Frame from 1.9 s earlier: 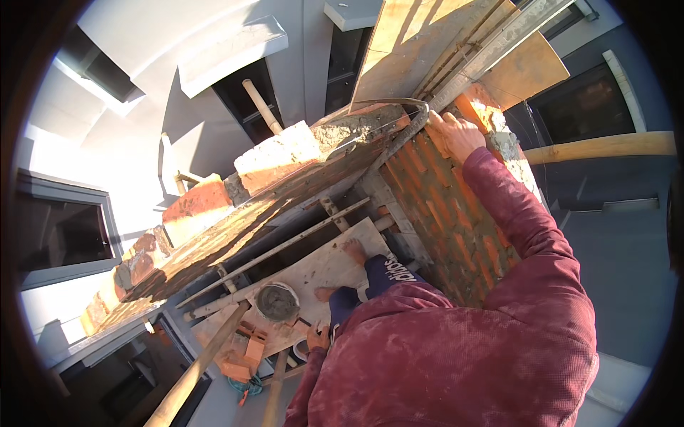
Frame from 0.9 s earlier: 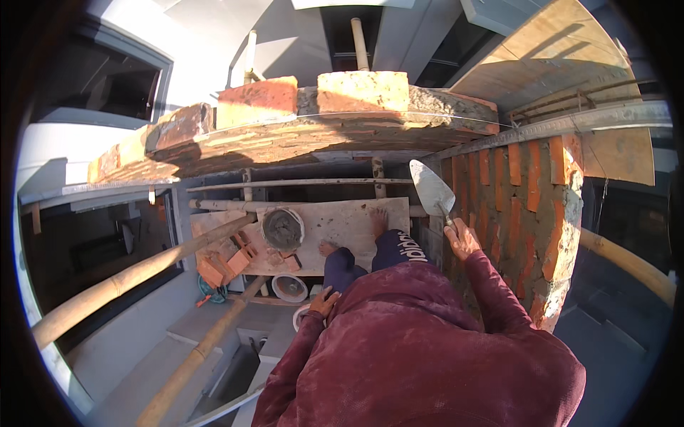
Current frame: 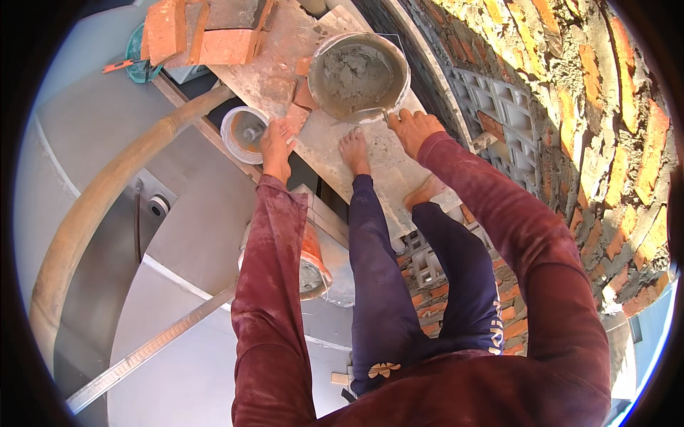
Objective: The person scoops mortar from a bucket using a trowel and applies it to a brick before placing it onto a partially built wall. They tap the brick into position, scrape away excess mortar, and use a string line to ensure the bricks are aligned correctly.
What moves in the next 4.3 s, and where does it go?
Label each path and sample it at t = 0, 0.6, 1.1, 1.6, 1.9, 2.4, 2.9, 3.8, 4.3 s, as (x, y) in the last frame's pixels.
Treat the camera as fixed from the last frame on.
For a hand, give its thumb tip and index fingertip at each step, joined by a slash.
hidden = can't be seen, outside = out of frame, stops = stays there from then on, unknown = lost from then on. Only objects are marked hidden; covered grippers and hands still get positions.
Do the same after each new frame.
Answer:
steel trowel with wooden handle: (372, 111) (380, 86) (393, 109) (389, 112) (378, 113) (560, 298) (612, 374) (581, 335) (596, 333)
grey mortar bucket: (359, 77) (378, 83) (399, 91) (388, 91) (353, 98) (362, 94) stops
left hand: (272, 118)/(284, 119) (326, 79)/(330, 82) (360, 104)/(364, 107) (343, 113)/(346, 111) (304, 127)/(309, 128) (333, 198)/(328, 186) (420, 158)/(394, 123) (386, 183)/(363, 143) (391, 206)/(370, 183)
right hand: (405, 132)/(401, 120) (412, 112)/(405, 93) (419, 139)/(412, 128) (407, 149)/(402, 138) (401, 153)/(398, 146) (510, 369)/(516, 344) (610, 375)/(605, 377) (566, 345)/(562, 336) (581, 346)/(574, 343)

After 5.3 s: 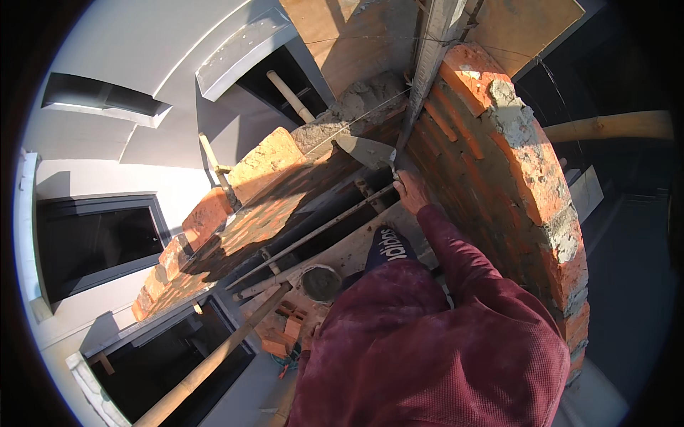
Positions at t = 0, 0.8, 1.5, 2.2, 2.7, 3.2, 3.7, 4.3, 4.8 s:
steel trowel with wooden handle: (369, 153) (369, 169) (319, 278) (333, 283) (321, 291) (310, 251) (335, 135) (389, 142) (344, 144)
left hand: (316, 324)/(315, 320) (339, 323)/(340, 321) (387, 303)/(383, 303) (386, 311)/(380, 310) (386, 312)/(380, 310) (346, 319)/(338, 314) (329, 311)/(322, 306) (325, 321)/(320, 314) (322, 342)/(319, 336)
right hand: (397, 183)/(400, 177) (371, 199)/(364, 205) (321, 269)/(322, 266) (346, 284)/(346, 282) (340, 289)/(337, 287) (354, 290)/(352, 279) (367, 174)/(358, 172) (392, 173)/(384, 180) (350, 180)/(344, 184)

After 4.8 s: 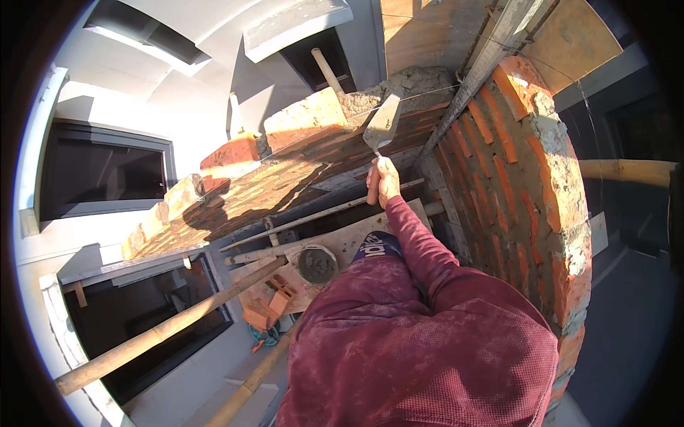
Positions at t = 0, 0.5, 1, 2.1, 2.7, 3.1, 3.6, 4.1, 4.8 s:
steel trowel with wooden handle: (383, 124) (394, 139) (339, 203) (348, 242) (290, 251) (319, 176) (472, 111) (505, 179) (487, 196)
whole red brick: (256, 317) (256, 317) (256, 317) (256, 317) (274, 302) (287, 277) (379, 188) (379, 79) (391, 84)
left hand: (310, 321)/(308, 314) (318, 326)/(317, 320) (333, 330)/(332, 326) (267, 316)/(256, 329) (273, 326)/(297, 300) (267, 289)/(302, 262) (375, 230)/(351, 158) (366, 107)/(362, 58) (377, 109)/(381, 68)
right hand: (380, 159)/(373, 162) (383, 169)/(377, 177) (361, 232)/(366, 232) (359, 253)/(361, 246) (300, 294)/(300, 270) (307, 254)/(316, 235) (425, 190)/(434, 181) (476, 237)/(484, 247) (464, 253)/(473, 261)

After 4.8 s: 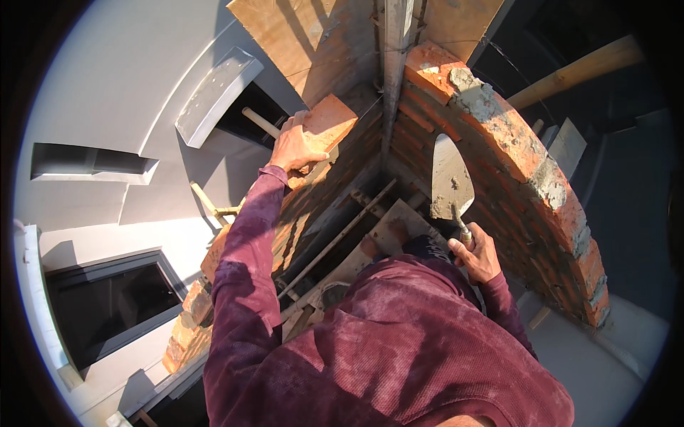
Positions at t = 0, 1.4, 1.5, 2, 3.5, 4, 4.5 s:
steel trowel with wooden handle: (450, 184) (313, 111) (314, 118) (322, 112) (305, 111) (313, 114) (313, 117)
whole red brick: (324, 126) (315, 137) (316, 139) (316, 142) (315, 139) stops
left hand: (324, 155)/(309, 116) (310, 159)/(287, 139) (309, 159)/(287, 140) (310, 158)/(289, 140) (310, 154)/(288, 142) (309, 152)/(288, 138) (312, 157)/(287, 145)
right hand: (453, 242)/(464, 243) (359, 156)/(354, 131) (358, 156)/(355, 133) (366, 148)/(364, 129) (347, 157)/(348, 137) (355, 148)/(354, 133) (351, 164)/(351, 144)

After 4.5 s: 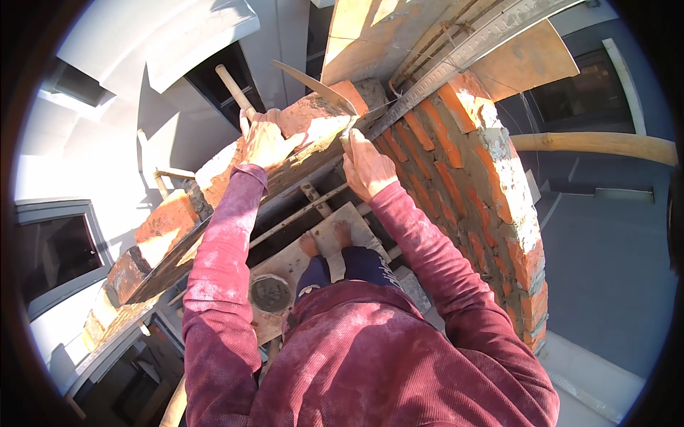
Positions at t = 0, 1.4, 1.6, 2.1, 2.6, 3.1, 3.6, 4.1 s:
steel trowel with wooden handle: (324, 93) (324, 86) (330, 86) (337, 88) (327, 91) (350, 105) (398, 162) (347, 152)
left hand: (301, 136)/(276, 114) (297, 137)/(276, 121) (298, 139)/(276, 122) (298, 142)/(278, 118) (302, 139)/(280, 108) (291, 135)/(281, 110) (288, 139)/(293, 121) (275, 147)/(267, 125)
right hand: (347, 157)/(354, 136) (356, 148)/(361, 136) (358, 146)/(363, 130) (377, 143)/(375, 124) (366, 146)/(366, 129) (391, 157)/(394, 144) (373, 211)/(379, 204) (305, 175)/(317, 173)

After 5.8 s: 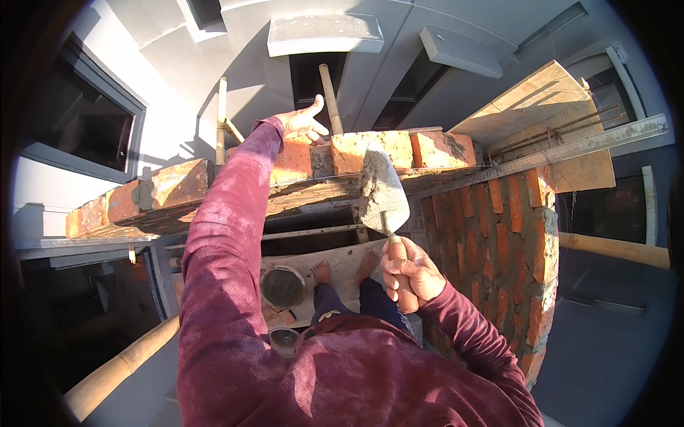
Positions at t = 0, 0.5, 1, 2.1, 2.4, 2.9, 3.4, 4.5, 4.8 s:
steel trowel with wooden handle: (383, 197) (368, 155) (390, 180) (351, 124) (340, 132) (409, 178) (387, 219) (353, 282) (344, 293)
small broken brick piece: hidden hidden hidden (286, 318) (286, 318) (286, 318) (286, 318) (287, 318) (270, 336)
left hand: (320, 98)/(323, 133) (314, 94)/(327, 141) (338, 126)/(331, 134) (266, 287)/(274, 274) (301, 319)/(307, 313) (302, 339)/(302, 337) (314, 348)/(310, 346) (294, 317)/(293, 323) (271, 347)/(270, 333)
right hand: (390, 266)/(388, 250) (372, 228)/(373, 216) (406, 243)/(414, 230) (396, 137)/(389, 132) (403, 147)/(393, 140) (450, 192)/(446, 180) (421, 242)/(420, 229) (367, 301)/(372, 296) (370, 303)/(374, 300)

